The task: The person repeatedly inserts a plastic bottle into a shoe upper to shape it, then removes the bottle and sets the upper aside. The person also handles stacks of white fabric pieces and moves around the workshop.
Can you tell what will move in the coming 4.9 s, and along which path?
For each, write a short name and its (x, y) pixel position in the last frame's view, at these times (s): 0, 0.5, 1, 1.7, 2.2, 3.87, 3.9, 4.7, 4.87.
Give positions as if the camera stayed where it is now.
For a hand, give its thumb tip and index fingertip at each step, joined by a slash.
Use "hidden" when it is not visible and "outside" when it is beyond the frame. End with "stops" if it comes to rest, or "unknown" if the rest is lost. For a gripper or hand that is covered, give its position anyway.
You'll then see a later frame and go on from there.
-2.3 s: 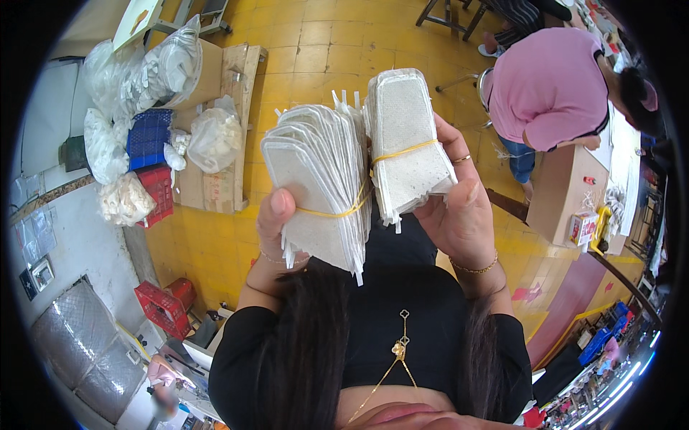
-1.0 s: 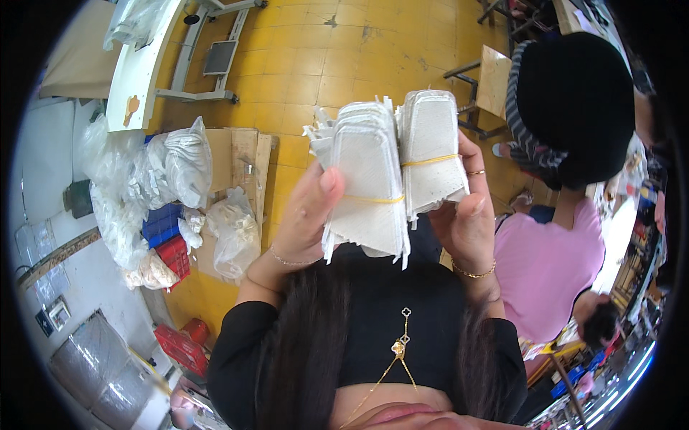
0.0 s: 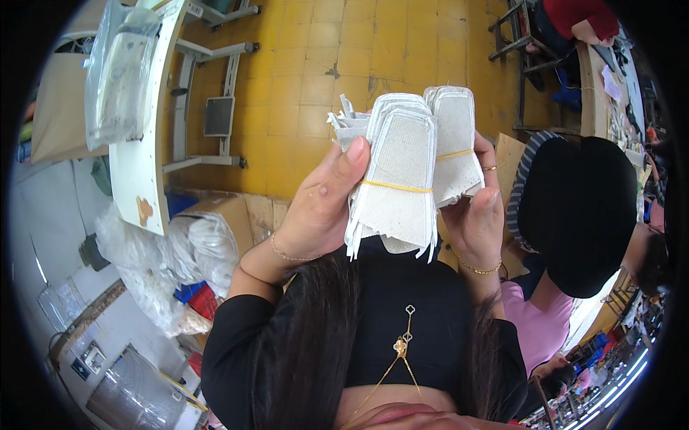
thick rubber-banded stack of white fabric pieces: (392, 175) (342, 42) outside hidden hidden hidden hidden hidden hidden
smaller rubber-banded stack of off-white fabric pieces: (454, 145) (409, 31) outside hidden hidden hidden hidden hidden hidden
left hand: (355, 142)/(397, 130) (301, 7)/(344, 14) outside unknown
right hand: (499, 194)/(462, 125) (449, 37)/(419, 34) outside unknown

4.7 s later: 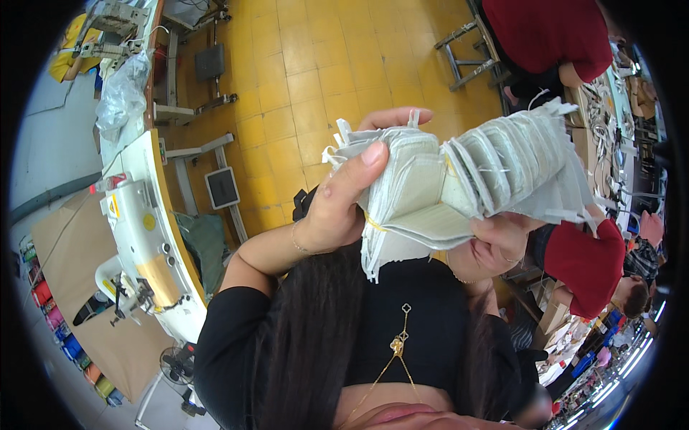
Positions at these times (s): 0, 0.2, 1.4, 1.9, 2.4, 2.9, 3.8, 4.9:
thick rubber-banded stack of white fabric pieces: (401, 196) (341, 144) outside outside hidden hidden outside hidden
smaller rubber-banded stack of off-white fabric pieces: (511, 172) (461, 83) hidden hidden hidden hidden outside outside
left hand: (384, 147)/(416, 113) (322, 105)/(377, 81) outside outside unknown
right hand: (442, 228)/(480, 200) (423, 157)/(473, 101) unknown

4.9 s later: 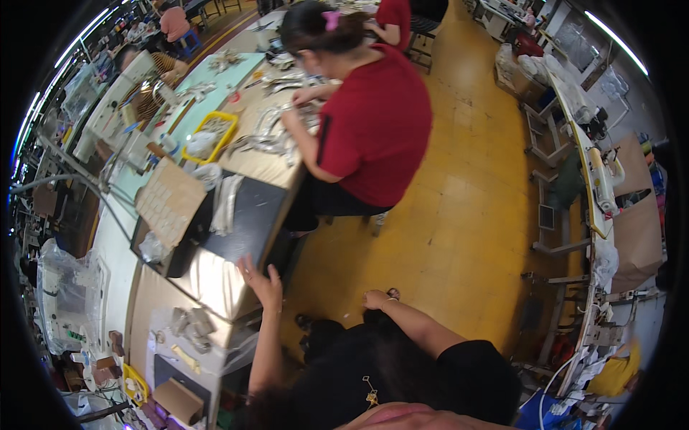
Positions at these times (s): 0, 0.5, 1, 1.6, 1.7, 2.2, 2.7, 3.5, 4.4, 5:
slim bundle of white fabric strips: hidden hidden hidden (318, 33) (318, 33) (318, 33) (311, 38) (327, 27) (397, 81) (455, 147)
left hand: (269, 267)/(247, 256) (460, 225)/(466, 208) (464, 161)/(460, 152) (423, 98)/(414, 96) (414, 89)/(405, 89) (347, 51)/(342, 55) (315, 46)/(308, 54) (334, 37)/(322, 42) (403, 97)/(396, 104) (457, 154)/(456, 170)
right hand: (360, 306)/(363, 300) (461, 278)/(463, 278) (485, 225)/(485, 228) (478, 140)/(478, 143) (472, 122)/(472, 124) (436, 92)/(436, 96) (422, 73)/(423, 76) (407, 74)/(407, 77) (390, 66)/(385, 65) (404, 96)/(402, 96)

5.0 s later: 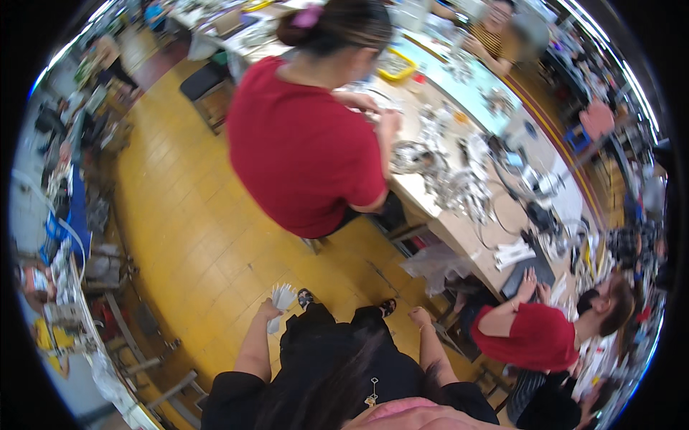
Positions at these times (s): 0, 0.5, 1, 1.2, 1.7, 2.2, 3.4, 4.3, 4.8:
slim bundle of white fabric strips: (280, 304) (202, 267) (157, 179) (161, 162) (216, 62) (276, 23) hidden hidden hidden
left hand: (281, 312)/(268, 301) (215, 270)/(213, 270) (170, 187)/(174, 192) (172, 170)/(179, 175) (180, 123)/(183, 126) (185, 102)/(187, 108) (139, 119)/(138, 121) (139, 88)/(140, 91) (176, 25)/(177, 23)
right hand: (406, 312)/(410, 314) (253, 257)/(261, 256) (174, 193)/(182, 199) (176, 168)/(180, 176) (223, 79)/(229, 78) (279, 34)/(284, 36) (186, 36)/(187, 35) (159, 34)/(160, 34) (184, 19)/(186, 18)

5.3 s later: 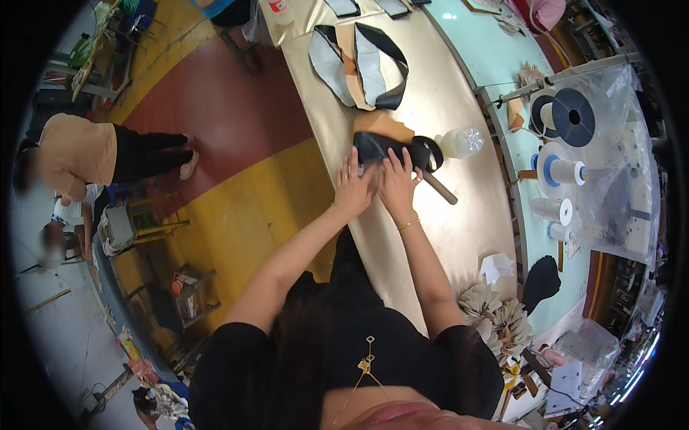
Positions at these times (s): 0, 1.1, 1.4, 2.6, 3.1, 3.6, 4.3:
black and tan shoe upper with white lining: (390, 144) (354, 224) (325, 190) (356, 181) (325, 202) (308, 189) (314, 205)
clear plastic bottle with milky liquid: (461, 143) (461, 143) (458, 144) (483, 152) (342, 196) (316, 215) (324, 196)
left hand: (374, 187)/(373, 163) (334, 196)/(349, 198) (291, 167)/(308, 168) (297, 144)/(334, 141) (269, 152)/(326, 154) (257, 144)/(306, 152) (284, 147)/(324, 164)
right hand: (384, 172)/(388, 161) (343, 132)/(353, 119) (427, 149)/(440, 156) (482, 160)/(484, 117) (316, 210)/(349, 173) (289, 212)/(317, 176) (292, 197)/(320, 150)

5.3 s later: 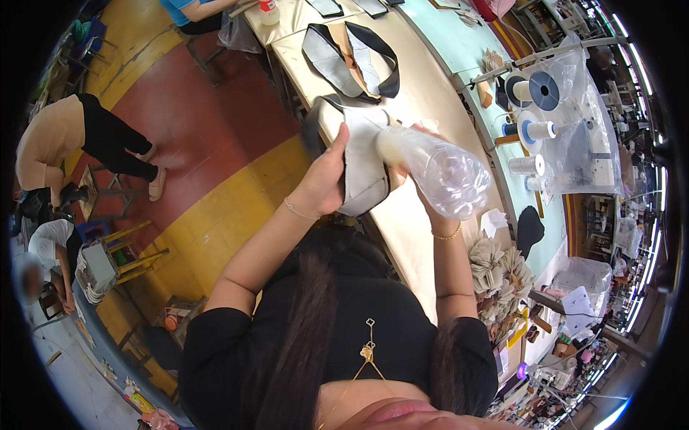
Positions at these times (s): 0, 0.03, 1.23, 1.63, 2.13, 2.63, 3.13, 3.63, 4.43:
black and tan shoe upper with white lining: (361, 159) (360, 159) (365, 154) (363, 141) (376, 156) (389, 80) (351, 62) stops
clear plastic bottle with milky liquid: (434, 168) (440, 167) (427, 128) (461, 147) (425, 174) (496, 158) (480, 153) (422, 157) (362, 150)
left hand: (343, 123)/(381, 132) (343, 121)/(381, 130) (333, 111)/(376, 112) (330, 104)/(369, 100) (353, 115)/(390, 118) (363, 29)/(398, 44) (341, 100)/(332, 104) (332, 190)/(335, 168) (283, 224)/(272, 205)
right hand: (397, 169)/(414, 133) (404, 164)/(423, 131) (407, 137)/(422, 115) (427, 164)/(443, 135) (410, 158)/(419, 130) (478, 147)/(497, 133) (467, 148)/(481, 141) (429, 155)/(416, 148) (361, 151)/(350, 145)

